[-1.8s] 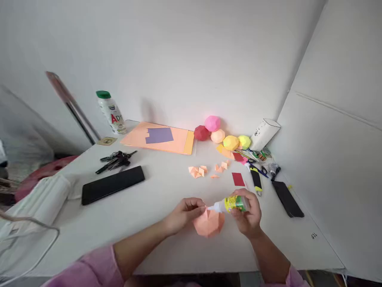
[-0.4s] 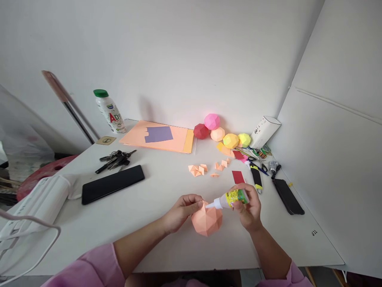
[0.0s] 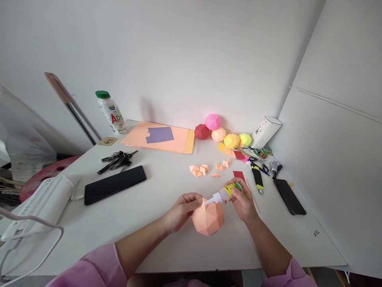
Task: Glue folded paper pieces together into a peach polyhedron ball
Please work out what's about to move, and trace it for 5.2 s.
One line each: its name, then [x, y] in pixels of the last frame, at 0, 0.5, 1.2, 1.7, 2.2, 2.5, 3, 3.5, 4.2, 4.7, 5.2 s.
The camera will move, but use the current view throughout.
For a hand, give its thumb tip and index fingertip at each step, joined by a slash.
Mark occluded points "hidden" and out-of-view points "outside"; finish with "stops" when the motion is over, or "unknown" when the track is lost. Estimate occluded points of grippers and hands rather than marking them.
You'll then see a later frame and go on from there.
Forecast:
peach paper polyhedron ball: [208, 218] [207, 215] [207, 215] [208, 215] [208, 219] [208, 223] [207, 228] [208, 227] [209, 231] stops
small glue bottle with yellow label: [227, 192] [224, 194] [228, 182] [244, 180] [246, 183] stops
left hand: [204, 199]/[203, 207] [202, 197]/[200, 206] [202, 197]/[199, 208] [204, 200]/[203, 208] [205, 204]/[205, 212] [205, 208]/[205, 216] [205, 210]/[203, 218] [205, 208]/[203, 216] [208, 215]/[204, 223] [210, 217]/[203, 226] [211, 217]/[204, 226]
right hand: [233, 188]/[231, 184] [231, 193]/[231, 189] [233, 186]/[238, 186] [243, 183]/[245, 183] [237, 180]/[236, 184] [210, 206]/[209, 211] [212, 217]/[207, 210] [212, 216]/[212, 210] [211, 218]/[212, 215] stops

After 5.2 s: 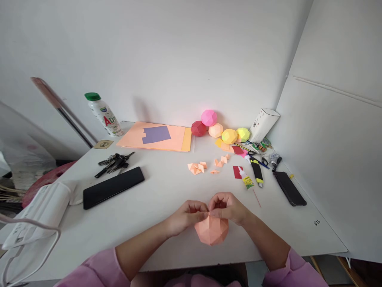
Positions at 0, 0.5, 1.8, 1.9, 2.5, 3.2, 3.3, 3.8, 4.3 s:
peach paper polyhedron ball: [211, 229] [211, 215] [207, 204] [206, 204] [205, 195] [204, 200] stops
left hand: [211, 214]/[205, 223] [200, 191]/[206, 191] [200, 187]/[214, 198] [200, 188]/[214, 198] [201, 198]/[203, 180] [198, 189]/[208, 183] [198, 187]/[211, 183] [200, 188]/[215, 194] [199, 188]/[210, 187]
right hand: [210, 214]/[211, 210] [215, 204]/[220, 204] [214, 205]/[212, 200] [212, 210]/[214, 208] [213, 211]/[214, 209] [212, 210]/[214, 211] [212, 209]/[215, 210] [214, 202]/[214, 204] [207, 217]/[209, 220]

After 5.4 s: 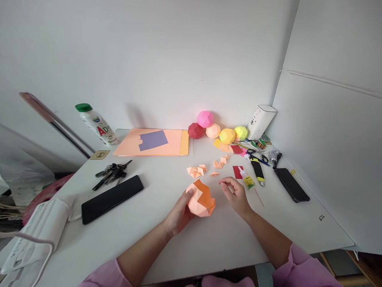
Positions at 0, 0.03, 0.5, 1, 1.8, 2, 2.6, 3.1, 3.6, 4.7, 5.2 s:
peach paper polyhedron ball: [201, 199] [201, 200] [201, 202] [202, 203] [202, 203] [203, 207] [203, 207] [204, 208] [204, 208] [199, 223] [194, 208]
small folded peach paper piece: [214, 174] [214, 174] [216, 179] [219, 198] [219, 197] [214, 204] [211, 205] [211, 205] [218, 197] [217, 202] [211, 190]
left hand: [194, 187]/[204, 186] [193, 187]/[204, 186] [194, 187]/[206, 190] [196, 190]/[206, 188] [195, 187]/[208, 193] [198, 189]/[210, 195] [198, 191]/[210, 190] [199, 190]/[210, 191] [196, 190]/[212, 198] [193, 198]/[216, 206] [184, 189]/[205, 190]
right hand: [223, 184]/[220, 183] [223, 183]/[220, 181] [220, 179]/[213, 179] [220, 198]/[215, 199] [219, 197]/[226, 200] [216, 205]/[223, 207] [220, 205]/[214, 213] [219, 205]/[214, 212] [221, 198]/[223, 201] [216, 206]/[216, 204] [243, 175]/[243, 169]

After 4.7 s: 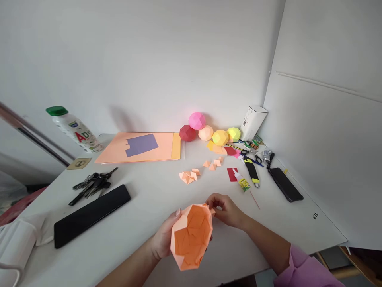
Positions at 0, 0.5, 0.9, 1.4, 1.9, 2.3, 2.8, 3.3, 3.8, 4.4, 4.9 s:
peach paper polyhedron ball: [192, 236] [186, 218] [185, 213] [183, 216] [181, 217] stops
small glue bottle with yellow label: [242, 182] [241, 178] [237, 179] [237, 179] [229, 191] [229, 193] [230, 188] [229, 194] [228, 201] stops
small folded peach paper piece: [211, 210] [204, 197] [201, 195] stops
left hand: [184, 208]/[210, 214] [175, 198]/[198, 197] [175, 194]/[195, 193] [170, 197]/[195, 193] [167, 197]/[193, 193] [166, 198]/[193, 194] [166, 198]/[191, 194] [164, 199]/[190, 193] [166, 199]/[194, 195] stops
right hand: [210, 213]/[210, 210] [238, 177]/[237, 171] [235, 183]/[233, 174] [237, 184]/[233, 176] [231, 194]/[227, 186] [228, 193]/[227, 189] [229, 187]/[230, 184] [226, 201]/[230, 191] [225, 206]/[227, 197] stops

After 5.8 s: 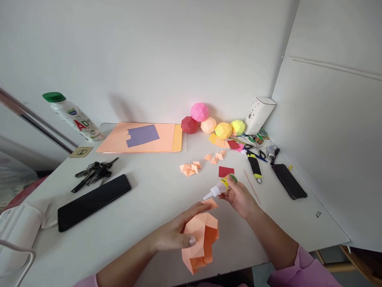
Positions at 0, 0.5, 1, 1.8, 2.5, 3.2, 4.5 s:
peach paper polyhedron ball: [200, 242] [196, 228] [198, 217] stops
small glue bottle with yellow label: [223, 187] [217, 188] [228, 214] [225, 211] [224, 210] [225, 207] [224, 199]
left hand: [196, 237]/[212, 206] [190, 211]/[210, 203] [194, 201]/[205, 195] [194, 200]/[204, 195] [195, 200]/[204, 195] [194, 199]/[204, 195] [192, 197]/[204, 201]
right hand: [228, 175]/[223, 183] [224, 175]/[218, 184] [237, 232]/[233, 204] [231, 226]/[229, 202] [231, 227]/[228, 203] [232, 218]/[228, 199] [227, 200]/[225, 191]

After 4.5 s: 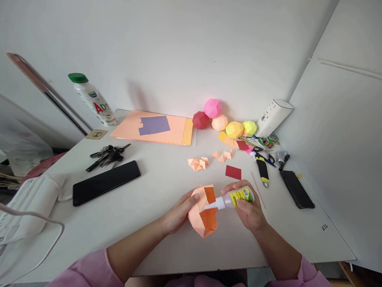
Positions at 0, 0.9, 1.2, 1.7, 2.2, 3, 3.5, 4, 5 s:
peach paper polyhedron ball: [203, 210] [201, 206] [201, 206] [202, 205] [201, 206] [201, 228] [204, 231] [201, 224] [200, 204]
small glue bottle with yellow label: [235, 199] [230, 197] [229, 197] [231, 195] [240, 181] [242, 175] stops
small folded peach paper piece: hidden hidden hidden hidden hidden [215, 196] [216, 194] [215, 191] [214, 204]
left hand: [201, 191]/[211, 197] [195, 186]/[211, 194] [195, 185]/[210, 197] [196, 185]/[210, 198] [196, 186]/[211, 198] [193, 211]/[219, 202] [193, 222]/[216, 200] [192, 202]/[218, 200] [195, 189]/[204, 187]
right hand: [238, 199]/[235, 190] [233, 203]/[234, 191] [233, 205]/[235, 192] [234, 204]/[236, 192] [241, 187]/[246, 179] [223, 189]/[226, 198] [218, 197]/[225, 204] [217, 195]/[219, 193] [215, 207]/[217, 207]

